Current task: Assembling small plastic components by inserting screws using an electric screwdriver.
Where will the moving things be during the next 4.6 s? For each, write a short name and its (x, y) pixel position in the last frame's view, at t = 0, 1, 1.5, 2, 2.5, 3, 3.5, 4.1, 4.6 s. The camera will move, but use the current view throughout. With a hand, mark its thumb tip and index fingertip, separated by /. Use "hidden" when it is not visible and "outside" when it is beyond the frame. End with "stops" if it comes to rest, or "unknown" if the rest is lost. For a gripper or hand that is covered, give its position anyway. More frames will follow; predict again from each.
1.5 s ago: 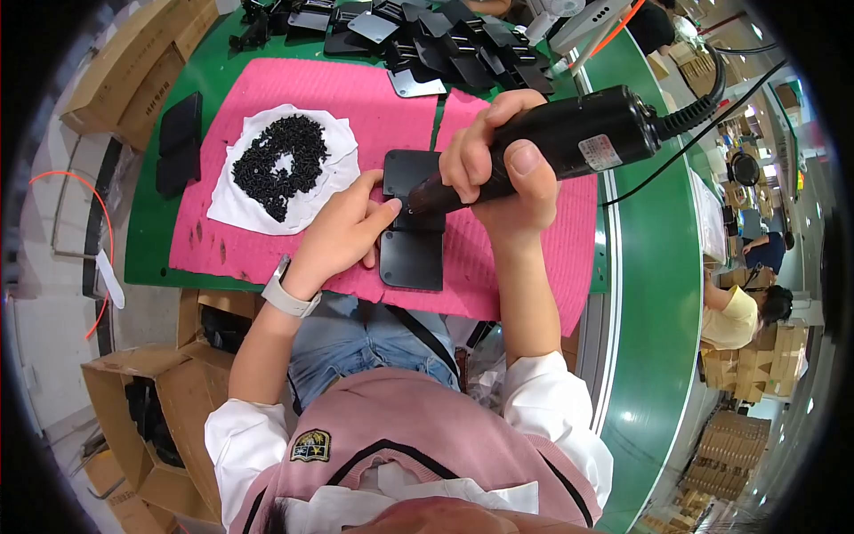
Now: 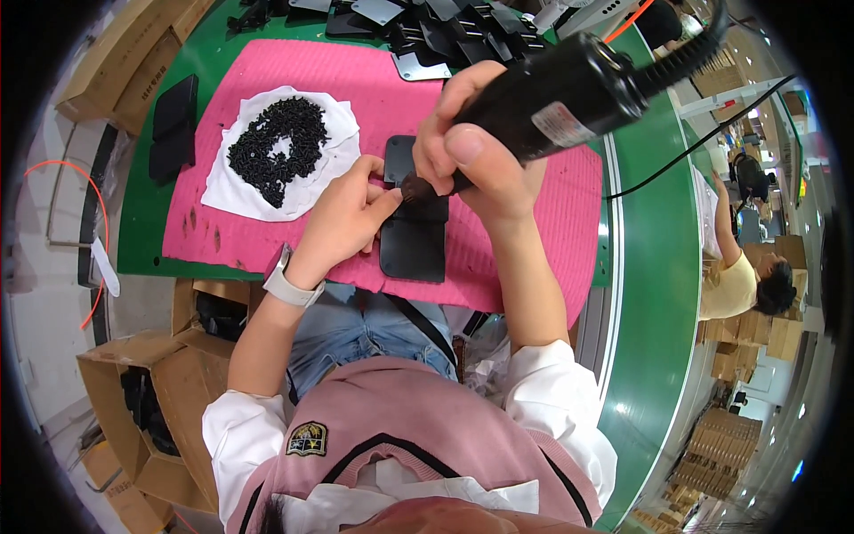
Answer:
black electric screwdriver: (527, 117) (449, 94) (517, 127) (492, 126) (511, 158) (486, 157) (542, 150) (579, 154) (575, 143)
left hand: (398, 195)/(388, 182) (399, 196)/(387, 185) (401, 193)/(382, 186) (403, 192)/(385, 185) (403, 196)/(386, 180) (406, 198)/(389, 181) (418, 217)/(411, 188) (390, 224)/(390, 229) (397, 160)/(403, 155)
right hand: (449, 131)/(448, 102) (387, 197)/(377, 146) (487, 188)/(452, 139) (478, 184)/(410, 123) (630, 199)/(445, 116) (504, 198)/(462, 96) (652, 160)/(561, 86) (686, 155)/(634, 88) (669, 148)/(607, 84)

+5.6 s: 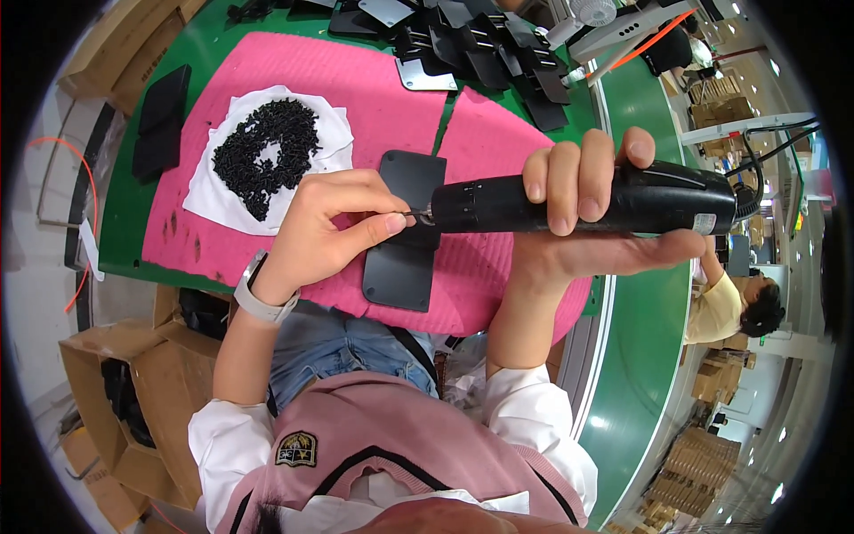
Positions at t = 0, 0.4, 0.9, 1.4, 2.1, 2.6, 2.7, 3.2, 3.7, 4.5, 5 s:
black electric screwdriver: (587, 203) (588, 200) (564, 172) (528, 158) (620, 202) (576, 167) (592, 229) stops
black plastic folding stand: (404, 234) (404, 234) (408, 229) (405, 237) (408, 232) (408, 232) (408, 232) (330, 206) (317, 318) hidden hidden
left hand: (399, 220)/(403, 215) (399, 226)/(405, 219) (374, 222)/(377, 214) (379, 225)/(375, 222) (375, 215)/(373, 212) (361, 208)/(361, 198) (348, 230)/(349, 222) (299, 278)/(266, 212) (298, 359)/(295, 271) (107, 391)/(116, 384) (96, 304)/(101, 294)
right hand: (702, 246)/(664, 155) (701, 236)/(670, 142) (676, 209)/(537, 121) (663, 215)/(437, 144) (732, 269)/(600, 155) (556, 201)/(583, 154) (483, 202)/(464, 164) (365, 246)/(382, 174) (398, 277)/(360, 303) (344, 333)/(333, 316) (502, 50)/(506, 25)

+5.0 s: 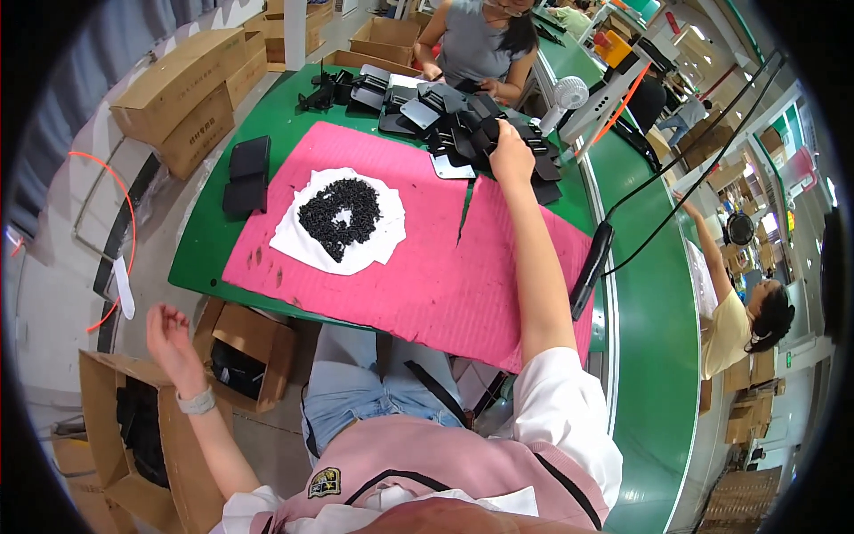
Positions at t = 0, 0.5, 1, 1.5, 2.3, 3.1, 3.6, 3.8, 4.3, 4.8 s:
black plastic folding stand: (488, 133) (370, 230) (428, 247) (478, 239) stops
left hand: (154, 310)/(161, 304) (384, 230)/(379, 215) (386, 290)/(361, 248) (297, 400)/(291, 397) (277, 385)/(272, 393) (247, 355)/(254, 374) (243, 343)/(246, 363) (243, 359)/(240, 379) (243, 352)/(231, 369) (259, 335)/(239, 338)
right hand: (503, 141)/(504, 121) (412, 269)/(405, 239) (415, 289)/(435, 233) (339, 358)/(322, 353) (249, 368)/(244, 366) (255, 324)/(267, 312) (246, 331)/(263, 312) (249, 338)/(264, 320) (246, 331)/(259, 319) (245, 336)/(255, 331)

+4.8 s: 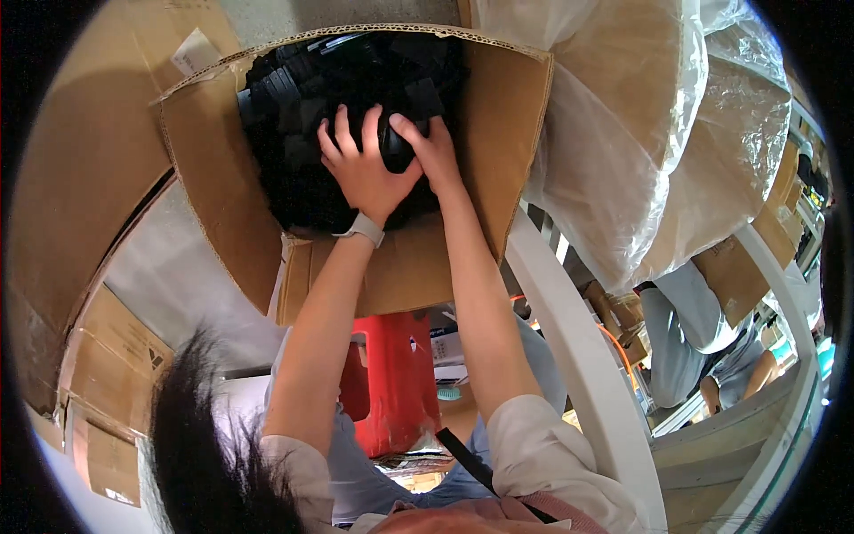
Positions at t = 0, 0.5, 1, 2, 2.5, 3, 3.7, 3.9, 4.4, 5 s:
bunch of black plastic plates: (394, 138) (405, 139) (443, 172) hidden (680, 494) (663, 504) stops
red stool with woven cushion: (394, 383) (394, 383) (394, 383) (394, 383) (394, 383) (374, 377) (339, 365) (335, 368) (309, 378) hidden
left hand: (418, 150)/(385, 106) (431, 156)/(411, 108) (469, 218)/(486, 169) unknown
right hand: (395, 113)/(410, 106) (427, 119)/(430, 96) (505, 176)/(457, 142) unknown

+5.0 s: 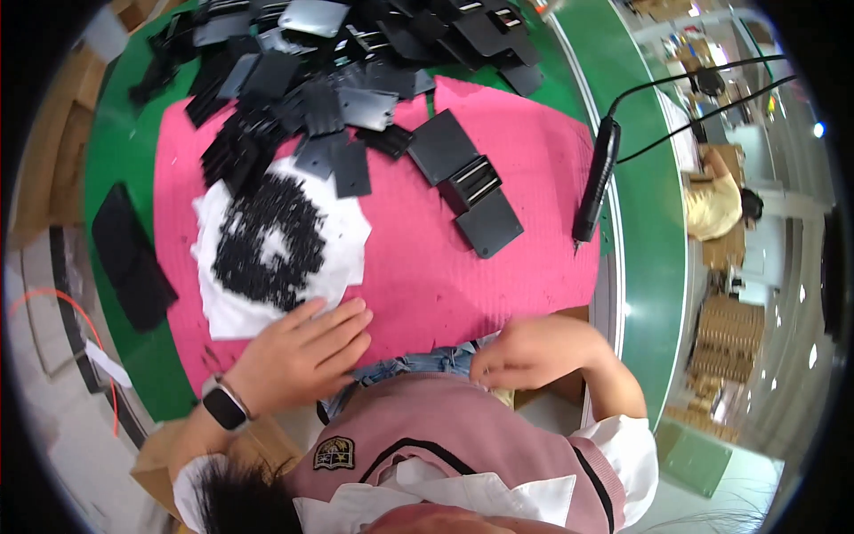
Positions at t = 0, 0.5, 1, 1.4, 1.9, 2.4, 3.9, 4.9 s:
black electric screwdriver: (596, 180) (596, 180) (596, 180) (596, 180) (596, 180) (596, 180) (640, 302) (644, 235)
black plastic folding stand: (466, 184) (477, 203) (330, 297) (365, 235) (407, 250) (453, 253) (461, 264) (451, 247)
small black cover plate: hidden hidden hidden (420, 173) (411, 236) (455, 233) hidden (455, 240)
small black screw: hidden hidden hidden hidden hidden hidden (438, 265) (529, 277)
left hand: (345, 373)/(363, 338) (362, 356)/(346, 308) (292, 280)/(308, 241) (337, 201)/(348, 182) (401, 238)/(397, 183) (255, 225)/(243, 211) (428, 276)/(439, 261) (426, 264)/(422, 258)
right hand: (496, 382)/(486, 364) (460, 228)/(498, 168) (387, 170)/(352, 160) (429, 202)/(427, 170) (423, 260)/(423, 234) (465, 251)/(470, 230) (711, 336)/(714, 269) (661, 242)/(639, 189)

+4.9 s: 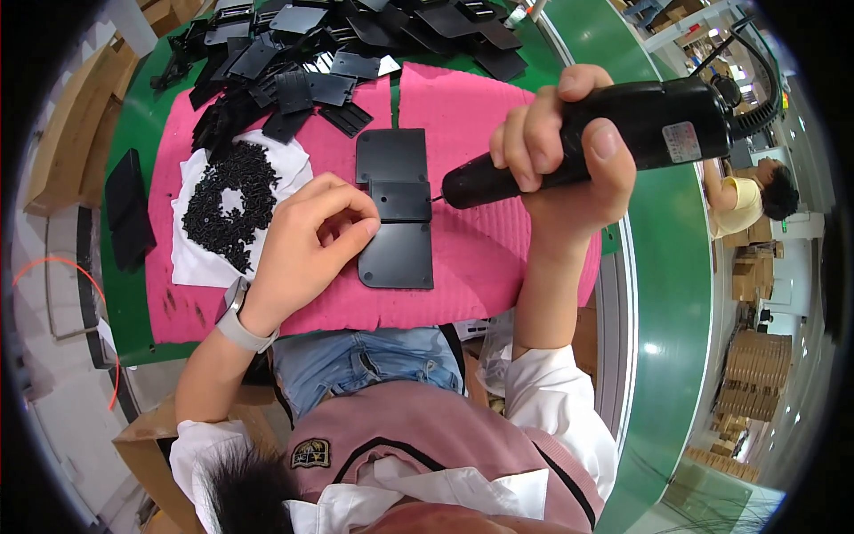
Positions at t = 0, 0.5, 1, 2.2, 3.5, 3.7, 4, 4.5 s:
black electric screwdriver: (594, 140) (558, 107) (564, 118) (601, 142) (525, 133) (533, 91) (517, 67) (476, 40)
black plastic folding stand: (395, 208) (396, 207) (398, 208) (384, 195) (357, 206) (357, 206) (371, 190) (373, 193)
left hand: (366, 225)/(364, 220) (380, 227)/(378, 220) (381, 228)/(377, 220) (355, 202)/(352, 196) (319, 196)/(328, 181) (315, 158)/(328, 144) (357, 160)/(349, 154) (358, 165)/(360, 155)
right hand: (614, 136)/(565, 77) (456, 134)/(469, 102) (466, 127)/(470, 96) (611, 136)/(544, 74) (635, 87)/(573, 25) (617, 50)/outside (467, 60)/(428, 17) (365, 71)/(375, 46)

